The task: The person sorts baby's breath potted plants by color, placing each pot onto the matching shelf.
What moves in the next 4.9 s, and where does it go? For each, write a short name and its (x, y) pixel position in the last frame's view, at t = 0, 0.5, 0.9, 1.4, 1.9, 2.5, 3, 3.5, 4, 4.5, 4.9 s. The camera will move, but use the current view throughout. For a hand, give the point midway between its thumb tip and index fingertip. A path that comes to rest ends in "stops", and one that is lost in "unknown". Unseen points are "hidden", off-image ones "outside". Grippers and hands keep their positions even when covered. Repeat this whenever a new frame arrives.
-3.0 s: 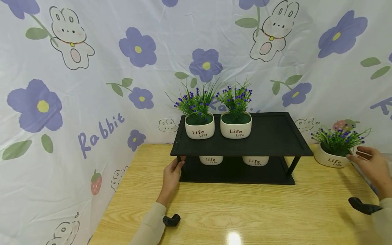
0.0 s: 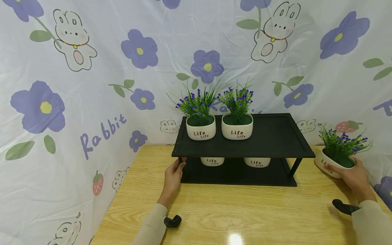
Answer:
white pot of purple baby's breath: (337, 161) (343, 154) (344, 150) (344, 146) (342, 138) (335, 128) (329, 121) (317, 115) (299, 115) (289, 116) (283, 119)
right hand: (333, 159) (340, 155) (341, 151) (342, 145) (342, 138) (333, 128) (327, 120) (316, 114) (298, 114) (287, 114) (280, 117)

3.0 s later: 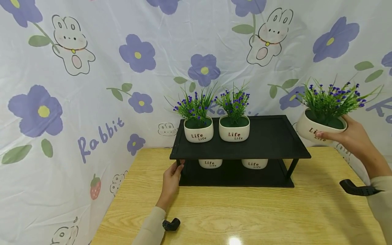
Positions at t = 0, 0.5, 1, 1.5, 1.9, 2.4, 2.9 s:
white pot of purple baby's breath: (323, 122) (312, 117) (294, 117) (284, 118) (279, 121) stops
right hand: (322, 121) (311, 116) (294, 116) (283, 116) (276, 119) stops

